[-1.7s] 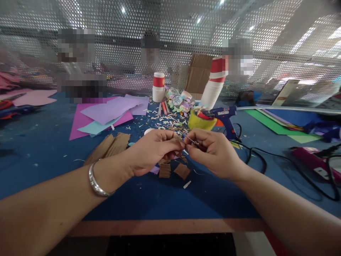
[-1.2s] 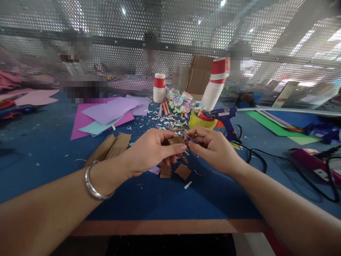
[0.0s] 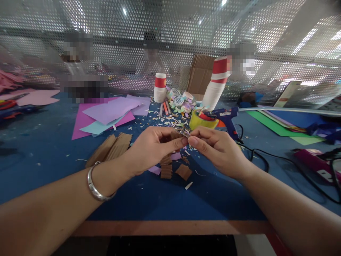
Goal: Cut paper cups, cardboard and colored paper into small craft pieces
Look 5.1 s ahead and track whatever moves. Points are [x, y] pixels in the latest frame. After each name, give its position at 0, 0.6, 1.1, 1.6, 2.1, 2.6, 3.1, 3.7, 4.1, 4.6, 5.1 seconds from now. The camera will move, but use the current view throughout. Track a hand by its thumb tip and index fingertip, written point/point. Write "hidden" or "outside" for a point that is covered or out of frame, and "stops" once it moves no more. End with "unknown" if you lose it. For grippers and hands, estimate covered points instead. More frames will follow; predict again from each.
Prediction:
white paper cup bottom: hidden hidden [174, 147] [174, 147] [174, 147] [174, 147] [174, 147] [174, 147] [175, 143] [174, 146] [166, 141]
small brown cardboard square: [177, 136] [180, 133] [171, 124] [176, 129] [179, 137] [178, 133] [177, 132] [175, 161] stops
small dark snips: [186, 135] [191, 135] [190, 134] [188, 132] hidden hidden hidden [196, 144] [196, 145] stops
left hand: [195, 146]/[183, 151] [193, 135]/[188, 142] [182, 122]/[177, 129] [190, 134]/[179, 144] [196, 145]/[190, 145] [194, 142]/[184, 147] [186, 134]/[182, 143] [167, 147]/[179, 145] [165, 149]/[165, 145] [164, 144]/[170, 143] [152, 132]/[160, 123]
right hand: [187, 137]/[193, 149] [190, 133]/[200, 148] [193, 127]/[201, 145] [187, 132]/[192, 144] [187, 134]/[193, 147] [187, 135]/[193, 149] [190, 127]/[195, 142] [184, 145]/[196, 152] [189, 146]/[201, 152] [188, 147]/[201, 152] [189, 148]/[199, 151]

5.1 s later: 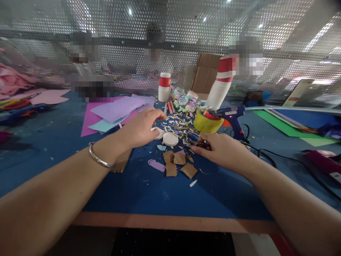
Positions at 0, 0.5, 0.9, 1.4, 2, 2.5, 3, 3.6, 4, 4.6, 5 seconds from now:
white paper cup bottom: [170, 139] [170, 139] [170, 139] [172, 130] [177, 122] [183, 128] [187, 132] [191, 143] [190, 147] [191, 147] [193, 151]
small dark snips: [201, 145] [201, 145] [200, 146] [198, 147] [198, 149] [183, 147] stops
left hand: [157, 130]/[164, 122] [159, 140]/[160, 126] [168, 133]/[169, 132] [167, 122]/[167, 125] [171, 113]/[170, 118] [173, 125]/[172, 116] [181, 130]/[181, 127] [160, 118]/[161, 116] [153, 128]/[151, 130] [156, 123]/[155, 121] [158, 124]/[157, 119]
right hand: [193, 147]/[203, 150] [194, 148]/[201, 148] [194, 148]/[202, 150] [193, 148]/[200, 149] [194, 149]/[200, 150] [195, 143]/[199, 142] [187, 142]/[187, 127] [188, 149]/[190, 140] [186, 156]/[190, 145] [188, 154]/[191, 145] [190, 158]/[192, 149]

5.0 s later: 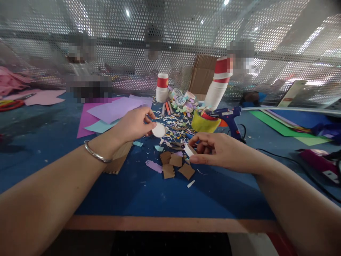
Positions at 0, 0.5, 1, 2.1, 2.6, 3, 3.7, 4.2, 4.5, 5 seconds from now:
blue hot glue gun: [228, 116] [228, 116] [228, 116] [228, 116] [227, 114] [234, 110] [235, 83] [223, 104] [223, 109] [222, 109]
small purple paper cutout: [154, 166] [154, 166] [155, 166] [171, 123] [174, 123] [174, 123] [169, 118] [167, 119] [165, 116] [158, 148]
white paper cup bottom: [190, 151] [196, 152] [197, 151] [192, 155] stops
left hand: [155, 125]/[154, 120] [158, 156]/[159, 156] [149, 167]/[149, 163] [174, 128]/[169, 131] [172, 127]/[171, 131] [174, 127]/[172, 131] [170, 124]/[167, 126] [168, 120]/[167, 123] [167, 116]/[164, 121] [156, 144]/[156, 146]
right hand: [187, 159]/[189, 150] [194, 148]/[208, 160] [201, 146]/[214, 159] [229, 125]/[240, 133] [217, 123]/[225, 133] [219, 120]/[226, 129] [220, 99]/[221, 103] [210, 118]/[215, 132] [209, 122]/[215, 136] [209, 122]/[216, 136]

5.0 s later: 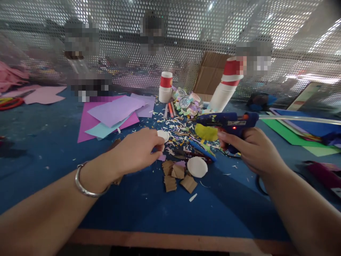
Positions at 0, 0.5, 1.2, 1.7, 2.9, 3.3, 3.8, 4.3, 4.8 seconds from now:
blue hot glue gun: [233, 123] [231, 125] [226, 130] [223, 133] [219, 135] [219, 132] [236, 122] [243, 116] [233, 118]
small brown cardboard square: [167, 168] [168, 166] [171, 134] [172, 137] [173, 138] [174, 138] [177, 137] [179, 140] [179, 140]
left hand: [160, 152]/[159, 154] [168, 167]/[169, 161] [172, 137]/[168, 129] [178, 138]/[171, 132] [179, 141]/[172, 135] [177, 141]/[172, 135] [180, 139]/[176, 133] [181, 143]/[178, 137] [181, 142]/[178, 137]
right hand: [217, 133]/[223, 147] [215, 133]/[222, 147] [213, 138]/[221, 150] [211, 141]/[228, 157] [214, 142]/[232, 161] [214, 141]/[230, 157] [223, 130]/[238, 141] [233, 123]/[242, 131] [227, 125]/[234, 128]

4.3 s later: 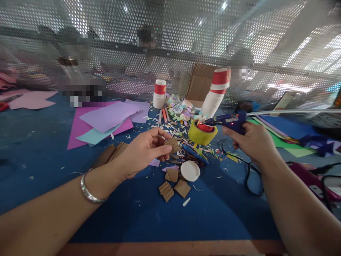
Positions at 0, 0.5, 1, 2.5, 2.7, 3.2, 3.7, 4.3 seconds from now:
blue hot glue gun: [230, 122] [222, 124] [222, 127] [223, 134] stops
small purple paper cutout: [155, 163] [155, 163] [155, 163] hidden [176, 159] [175, 143] stops
small brown cardboard square: [172, 145] [172, 146] [171, 144] [153, 125] [158, 132] [174, 153] stops
left hand: [174, 148]/[171, 142] [174, 147]/[171, 142] [173, 146]/[170, 141] [157, 129]/[152, 120] [162, 134]/[156, 127] [183, 155]/[169, 147] [187, 154]/[172, 150] [185, 150]/[169, 149]
right hand: [222, 129]/[230, 136] [217, 130]/[224, 133] [216, 133]/[227, 140] [157, 166]/[156, 168] [168, 150]/[176, 152] [173, 135]/[180, 139] [171, 138]/[180, 140] [175, 136]/[180, 140]

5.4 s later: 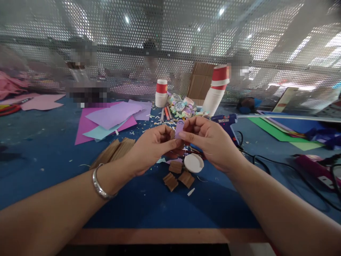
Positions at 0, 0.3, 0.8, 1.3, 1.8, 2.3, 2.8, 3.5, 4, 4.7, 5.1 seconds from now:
small purple paper cutout: [180, 129] [180, 130] [181, 129] [178, 127] [177, 127] [174, 127] [170, 125] [182, 132] [183, 134] [185, 133] [185, 138]
small brown cardboard square: [179, 143] [179, 144] [180, 143] [179, 141] [178, 141] [175, 141] [174, 137] [181, 146] [182, 148] [182, 148] [181, 151]
left hand: [188, 140]/[176, 140] [184, 140]/[176, 140] [183, 140]/[175, 141] [181, 135]/[173, 137] [181, 136]/[173, 137] [179, 134]/[170, 135] [176, 133]/[169, 135] [187, 144]/[180, 146] [188, 151]/[180, 152] [188, 149]/[183, 152] [190, 155]/[183, 157]
right hand: [177, 133]/[183, 129] [177, 132]/[184, 132] [178, 133]/[184, 133] [177, 132]/[180, 135] [179, 135]/[181, 139] [179, 136]/[180, 137] [195, 128]/[196, 131] [181, 142]/[187, 145] [181, 146]/[190, 149] [180, 142]/[190, 143] [182, 140]/[191, 144]

